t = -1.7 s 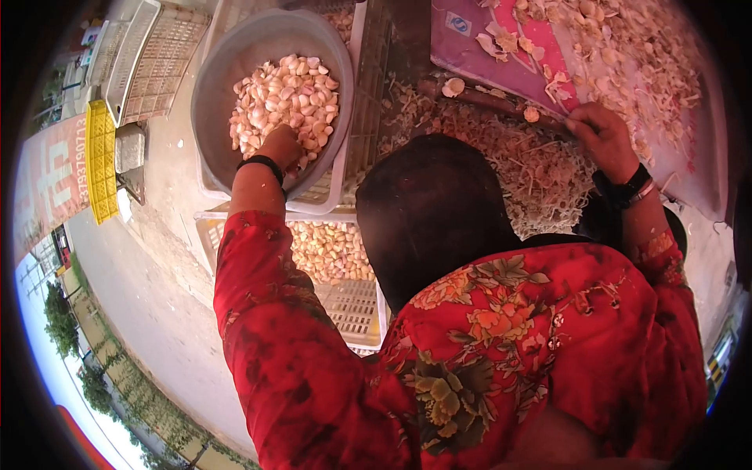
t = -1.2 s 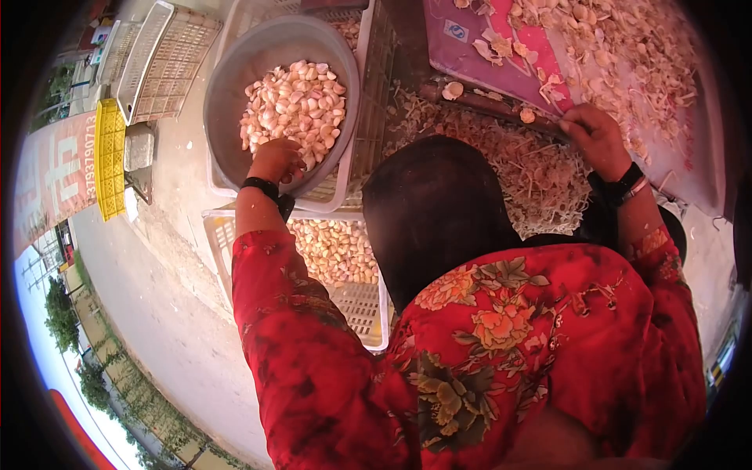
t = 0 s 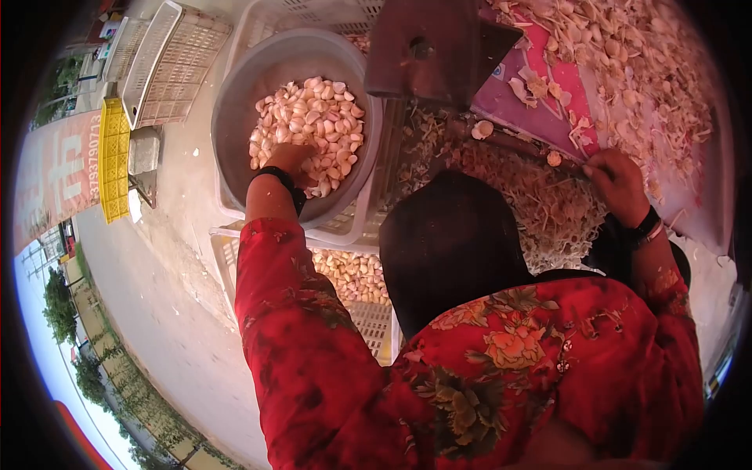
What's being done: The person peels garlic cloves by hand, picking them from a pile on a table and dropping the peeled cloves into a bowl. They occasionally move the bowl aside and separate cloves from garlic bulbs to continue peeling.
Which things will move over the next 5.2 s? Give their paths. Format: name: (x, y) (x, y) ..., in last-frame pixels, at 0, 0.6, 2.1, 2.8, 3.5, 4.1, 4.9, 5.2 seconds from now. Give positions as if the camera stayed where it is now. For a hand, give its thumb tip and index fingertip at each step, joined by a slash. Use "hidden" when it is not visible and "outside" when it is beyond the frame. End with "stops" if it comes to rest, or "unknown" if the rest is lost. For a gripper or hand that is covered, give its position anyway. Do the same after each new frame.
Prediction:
left hand: (315, 147)/(307, 153) (360, 132)/(355, 104) (247, 133)/(255, 140) (267, 139)/(268, 136) (256, 140)/(263, 142) (254, 250)/(255, 239) (650, 142)/(653, 136) (625, 146)/(624, 149)
right hand: (591, 171)/(593, 167) (586, 171)/(588, 168) (587, 172)/(588, 168) (585, 167)/(587, 166) (587, 170)/(588, 167) (588, 172)/(586, 167) (635, 145)/(634, 135) (633, 143)/(634, 132)

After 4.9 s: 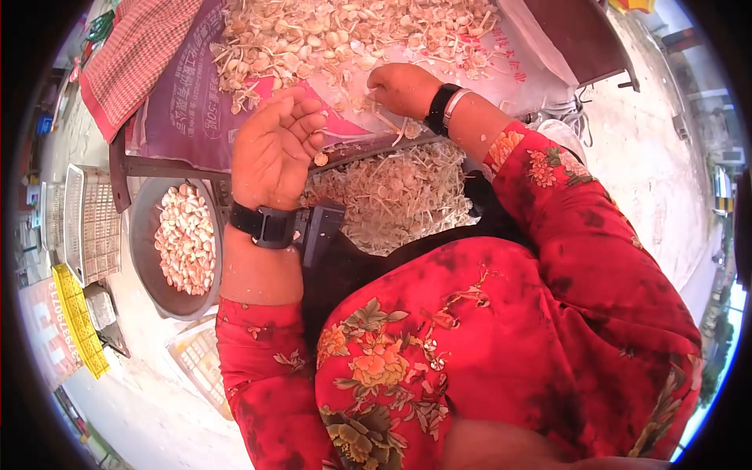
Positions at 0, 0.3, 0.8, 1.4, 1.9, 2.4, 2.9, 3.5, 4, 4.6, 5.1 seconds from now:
handful of peeled garlic cloves: hidden hidden (373, 92) (406, 123) (392, 115) (382, 109) (362, 127) (370, 120) (356, 120) (335, 121) (328, 116)
left hand: (282, 102)/(300, 90) (328, 109)/(342, 109) (369, 96)/(376, 94) (355, 80)/(366, 88) (387, 97)/(392, 100) (365, 80)/(399, 94) (364, 92)/(383, 105) (362, 83)/(385, 92) (355, 92)/(369, 99) (333, 100)/(344, 101) (326, 94)/(336, 96)
right hand: (376, 93)/(376, 86) (376, 93)/(377, 84) (387, 82)/(375, 82) (421, 113)/(409, 97) (385, 198)/(364, 180) (404, 106)/(396, 97) (383, 55)/(376, 53) (387, 70)/(377, 70) (372, 57)/(358, 51) (366, 81)/(368, 83) (369, 90)/(364, 84)

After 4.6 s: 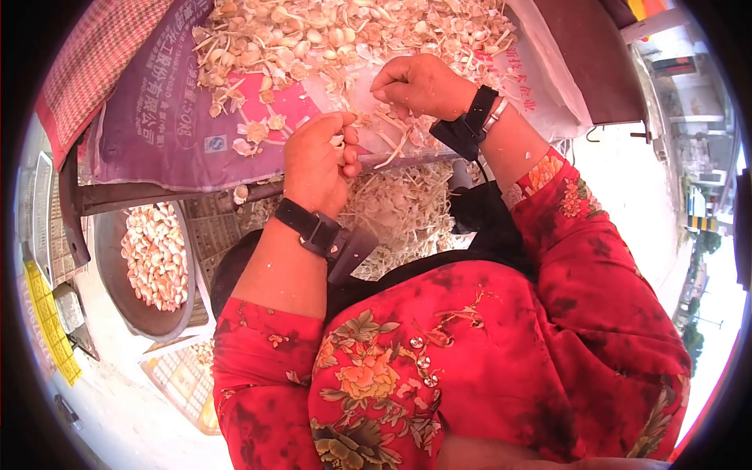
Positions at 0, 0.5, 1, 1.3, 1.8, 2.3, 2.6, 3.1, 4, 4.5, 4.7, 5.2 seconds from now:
handful of peeled garlic cloves: (338, 142) (330, 135) (342, 140) (337, 130) (340, 129) (356, 137) (357, 136) (358, 134) (369, 142) (379, 144) (384, 136) (388, 149)
garlic piece with papery skin: hidden hidden hidden hidden hidden hidden hidden hidden hidden (405, 91) (390, 106) (405, 117)
left hand: (339, 116)/(351, 118) (331, 109)/(341, 111) (344, 114)/(356, 117) (339, 103)/(351, 107) (343, 101)/(354, 104) (363, 109)/(373, 114) (364, 111)/(374, 115) (363, 109)/(374, 113) (376, 110)/(390, 119) (387, 115)/(395, 117) (389, 112)/(395, 119) (395, 126)/(404, 134)
right hand: (377, 95)/(377, 97) (374, 103)/(369, 96) (479, 84)/(484, 60) (414, 101)/(407, 78) (433, 76)/(428, 69) (446, 113)/(437, 105) (425, 145)/(424, 139) (435, 83)/(434, 80) (392, 66)/(390, 56) (413, 84)/(410, 86) (396, 107)/(397, 105) (408, 129)/(402, 120)

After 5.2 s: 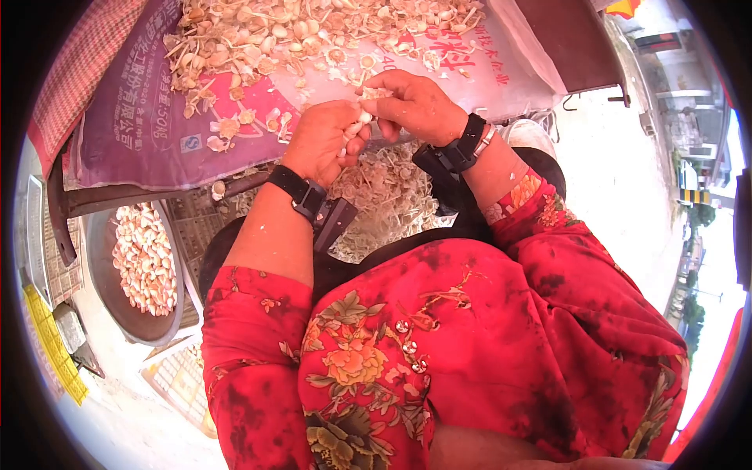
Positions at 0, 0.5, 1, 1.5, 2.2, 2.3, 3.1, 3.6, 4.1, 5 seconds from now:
handful of peeled garlic cloves: (354, 130) (344, 124) (340, 122) (354, 131) (336, 127) (334, 122) (351, 122) (344, 122) (346, 117) (330, 111)
garlic piece with papery skin: (368, 98) (387, 124) hidden hidden hidden hidden hidden hidden hidden hidden
left hand: (358, 107)/(368, 114) (340, 92)/(360, 99) (341, 90)/(350, 96) (363, 104)/(370, 105) (334, 90)/(355, 99) (333, 89)/(352, 98) (347, 86)/(365, 101) (341, 89)/(355, 102) (345, 79)/(359, 93) (326, 76)/(342, 84)
right hand: (371, 108)/(366, 101) (387, 135)/(373, 124) (387, 42)/(389, 40) (361, 94)/(358, 86) (407, 93)/(402, 91) (398, 57)/(392, 52) (376, 63)/(369, 61) (385, 23)/(386, 18) (370, 80)/(362, 83) (391, 76)/(384, 71)

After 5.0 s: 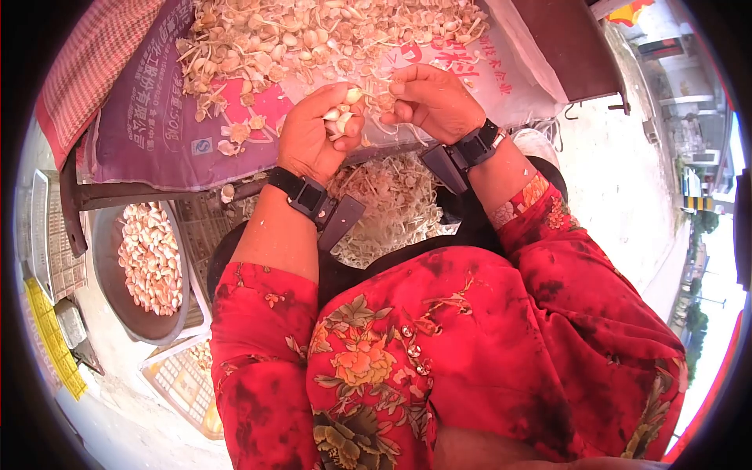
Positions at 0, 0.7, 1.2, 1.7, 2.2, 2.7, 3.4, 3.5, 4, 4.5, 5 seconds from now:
handful of peeled garlic cloves: (340, 119) (314, 118) (316, 126) (306, 126) (302, 127) (302, 127) (311, 131) (315, 130) (331, 122) (332, 120) (335, 113)
large garlic clove: hidden hidden hidden hidden hidden hidden (323, 67) (325, 74) (350, 90) (346, 96) (364, 92)
left hand: (336, 85)/(351, 93) (306, 89)/(325, 94) (310, 97)/(324, 103) (298, 97)/(313, 102) (292, 100)/(307, 104) (296, 100)/(308, 104) (304, 100)/(317, 105) (307, 100)/(320, 104) (331, 85)/(341, 97) stops
right hand: (398, 86)/(391, 81) (366, 84)/(358, 76) (399, 80)/(393, 84) (367, 107)/(366, 96) (353, 115)/(353, 105) (333, 38)/(326, 37) (327, 74)/(325, 53) (335, 82)/(331, 63) (352, 100)/(342, 86) (350, 88)/(341, 87) (361, 96)/(364, 92)

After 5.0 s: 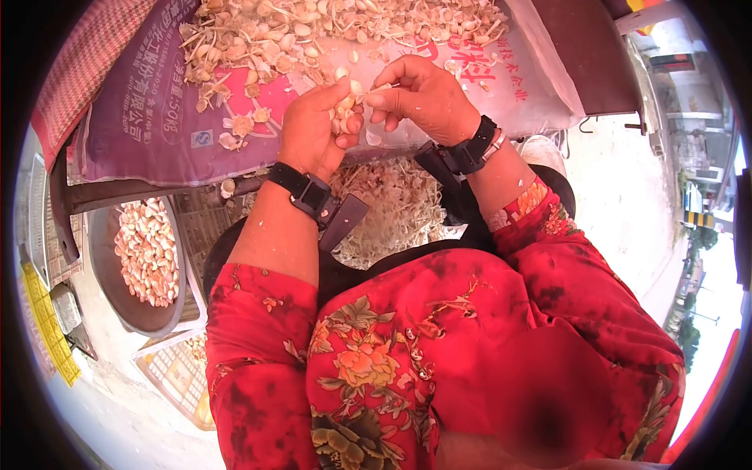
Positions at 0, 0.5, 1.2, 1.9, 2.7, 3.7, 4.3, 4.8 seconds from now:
handful of peeled garlic cloves: (345, 112) (338, 104) (341, 108) (337, 119) (330, 109) (343, 123) (370, 151) (245, 218)
large garlic clove: (378, 92) (513, 379) (415, 102) (372, 107) hidden (376, 96) hidden hidden
left hand: (344, 82)/(350, 92) (338, 72)/(347, 84) (340, 75)/(347, 84) (340, 82)/(349, 91) (304, 68)/(352, 75) (334, 83)/(363, 90) (352, 100)/(387, 117) (202, 191)/(250, 171)
right hand: (375, 96)/(378, 91) (533, 337)/(489, 288) (436, 83)/(403, 90) (374, 114)/(362, 100) (516, 332)/(421, 326) (391, 65)/(377, 105) (377, 124)/(371, 117) (422, 128)/(406, 137)

